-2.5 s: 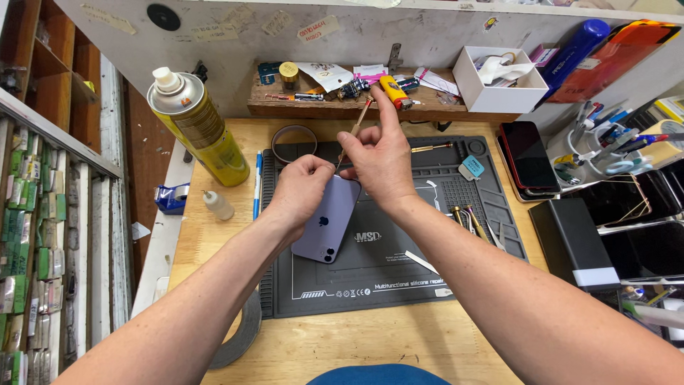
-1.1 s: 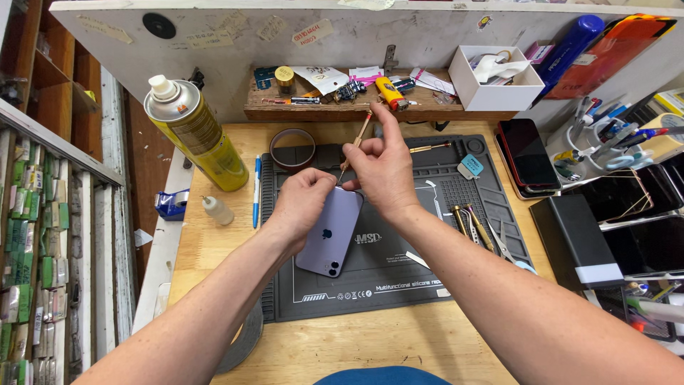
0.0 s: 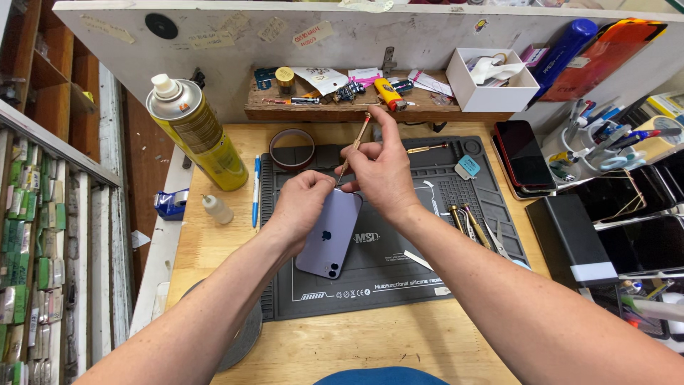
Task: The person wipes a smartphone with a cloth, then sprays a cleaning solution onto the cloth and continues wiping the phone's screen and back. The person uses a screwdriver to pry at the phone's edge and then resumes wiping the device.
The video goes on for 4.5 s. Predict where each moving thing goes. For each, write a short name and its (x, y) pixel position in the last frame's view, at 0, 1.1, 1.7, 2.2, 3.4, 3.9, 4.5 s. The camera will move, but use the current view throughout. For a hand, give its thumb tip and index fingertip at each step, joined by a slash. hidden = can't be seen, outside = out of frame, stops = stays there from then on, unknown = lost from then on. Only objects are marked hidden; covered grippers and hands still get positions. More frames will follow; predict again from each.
gold precision screwdriver with red cap: (356, 144) (349, 144) (363, 141) (371, 140) (365, 148) stops
left hand: (331, 183)/(337, 187) (327, 182)/(330, 191) (320, 165)/(313, 177) (340, 184)/(341, 180) (337, 187)/(348, 192) stops
right hand: (347, 152)/(369, 110) (339, 154)/(362, 107) (352, 149)/(377, 106) (361, 142)/(392, 98) (354, 153)/(382, 110) (356, 149)/(372, 110) (358, 150)/(376, 111)

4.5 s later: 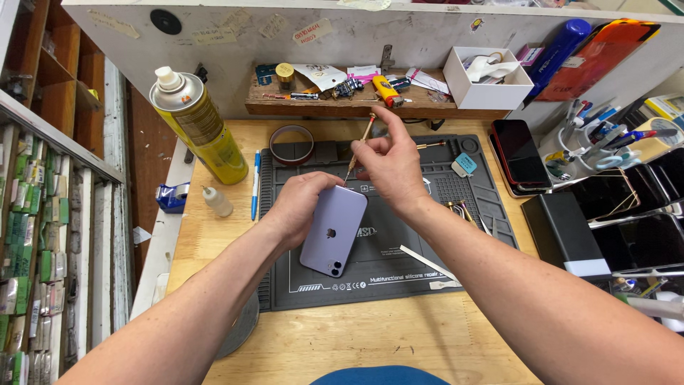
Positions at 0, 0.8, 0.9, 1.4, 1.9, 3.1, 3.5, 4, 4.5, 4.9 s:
purple iPhone: (332, 231) (333, 232) (332, 232) (333, 232) (332, 232) (333, 234) (331, 234) (331, 234) (315, 234) (317, 234)
gold precision screwdriver with red cap: (360, 145) (359, 145) (359, 144) (371, 146) (382, 150) (372, 152) (368, 149) (365, 150) (375, 152) (343, 140)
left hand: (333, 182)/(346, 185) (333, 182)/(346, 186) (335, 184)/(346, 188) (350, 194)/(346, 189) (350, 196)/(349, 193) (351, 200)/(350, 194) (351, 200)/(348, 194) (350, 201)/(349, 194) (326, 192)/(323, 188) (329, 192)/(326, 188)
right hand: (355, 146)/(372, 108) (354, 148)/(371, 110) (352, 148)/(368, 106) (363, 146)/(391, 111) (376, 152)/(404, 120) (364, 154)/(388, 115) (363, 155)/(383, 112) (358, 151)/(378, 109) (368, 152)/(408, 129) (336, 142)/(361, 114)

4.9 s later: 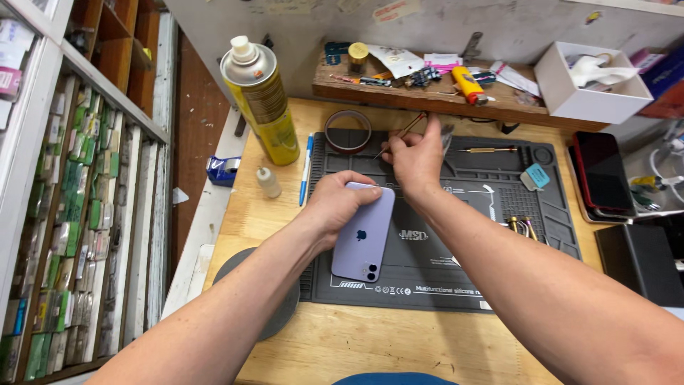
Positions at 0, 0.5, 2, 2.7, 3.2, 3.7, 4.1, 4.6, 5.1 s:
gold precision screwdriver with red cap: (400, 135) (389, 132) (409, 153) (408, 154) (406, 147) (412, 141) (408, 143) stops
left hand: (382, 191)/(378, 186) (383, 194)/(380, 188) (368, 175)/(380, 177) (378, 181)/(380, 182) (377, 181)/(378, 185) (378, 173)/(376, 184) (372, 176)/(369, 186) stops
right hand: (392, 137)/(423, 109) (384, 133)/(408, 109) (400, 150)/(440, 128) (397, 151)/(436, 129) (395, 150)/(433, 113) (402, 145)/(439, 104) (397, 147)/(431, 104) (394, 150)/(426, 107) (394, 149)/(425, 106)

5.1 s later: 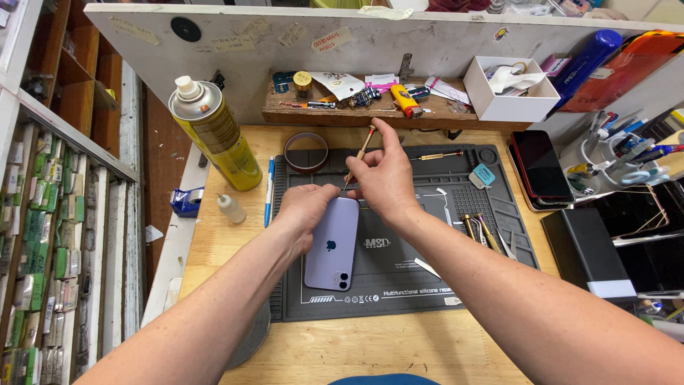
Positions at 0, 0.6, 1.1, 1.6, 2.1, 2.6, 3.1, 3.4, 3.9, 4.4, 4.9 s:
gold precision screwdriver with red cap: (359, 156) (359, 158) (366, 160) (367, 163) (364, 163) (367, 163) (368, 163) (367, 165) (364, 165) (367, 166) (371, 166)
left hand: (337, 191)/(336, 197) (340, 191)/(339, 199) (347, 192)/(346, 202) (347, 194)/(345, 204) stops
right hand: (349, 161)/(373, 119) (347, 165)/(373, 122) (354, 167)/(380, 124) (362, 161)/(382, 126) (357, 163)/(376, 126) (362, 162)/(379, 125) (364, 163)/(377, 127) (365, 164)/(379, 130) (357, 168)/(374, 127) (359, 170)/(379, 127) (361, 174)/(382, 129)

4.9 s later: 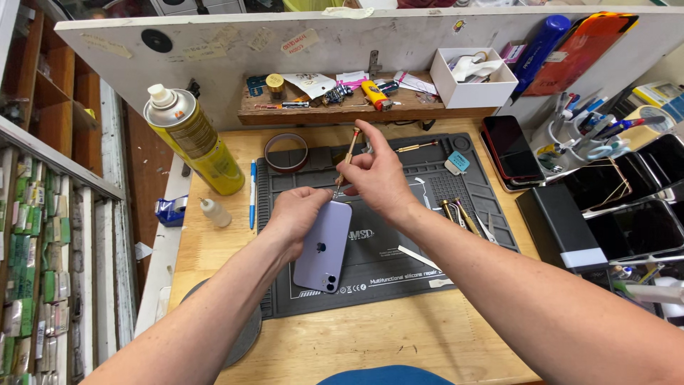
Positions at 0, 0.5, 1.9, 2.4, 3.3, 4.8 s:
gold precision screwdriver with red cap: (347, 159) (344, 158) (343, 159) (357, 143) (391, 206) (391, 206)
small white cloth wad: hidden hidden hidden hidden (376, 148) (329, 172)
left hand: (330, 192)/(330, 202) (328, 190)/(330, 201) (332, 192)/(332, 203) (329, 186)/(329, 203) (327, 211)/(326, 199) (337, 185)/(334, 180)
right hand: (340, 168)/(356, 124) (337, 165)/(353, 120) (334, 165)/(349, 120) (348, 151)/(369, 106) (375, 144)/(373, 138) (340, 174)/(334, 169)

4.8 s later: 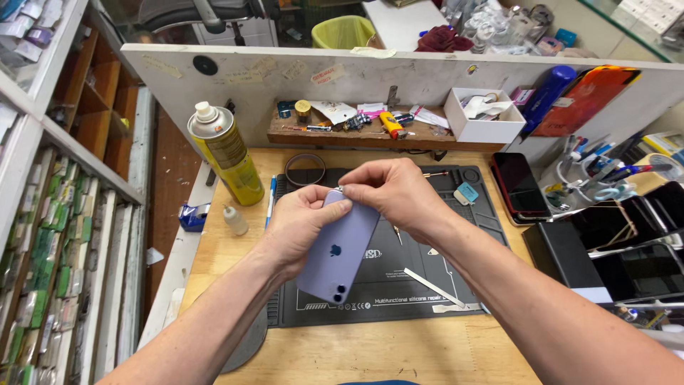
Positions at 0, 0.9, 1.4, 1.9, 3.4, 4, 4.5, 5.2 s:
purple iPhone: (338, 248) (331, 262) (327, 256) (334, 259) (327, 254) (328, 256) (322, 261) (316, 251)
small white cloth wad: (341, 190) (342, 202) (342, 198) (335, 198) (351, 204) (334, 192) (338, 203) (344, 199)
left hand: (347, 202)/(345, 198) (345, 217)/(339, 209) (340, 208)/(337, 203) (344, 210)/(338, 204) (344, 211)/(338, 205) (339, 209)/(336, 201) (333, 212)/(329, 206) (331, 205)/(328, 200)
right hand: (351, 193)/(346, 189) (349, 208)/(350, 205) (350, 200)/(350, 202) (346, 198)/(346, 201) (352, 206)/(352, 207) (348, 197)/(345, 197) (342, 206)/(338, 207) (348, 200)/(346, 201)

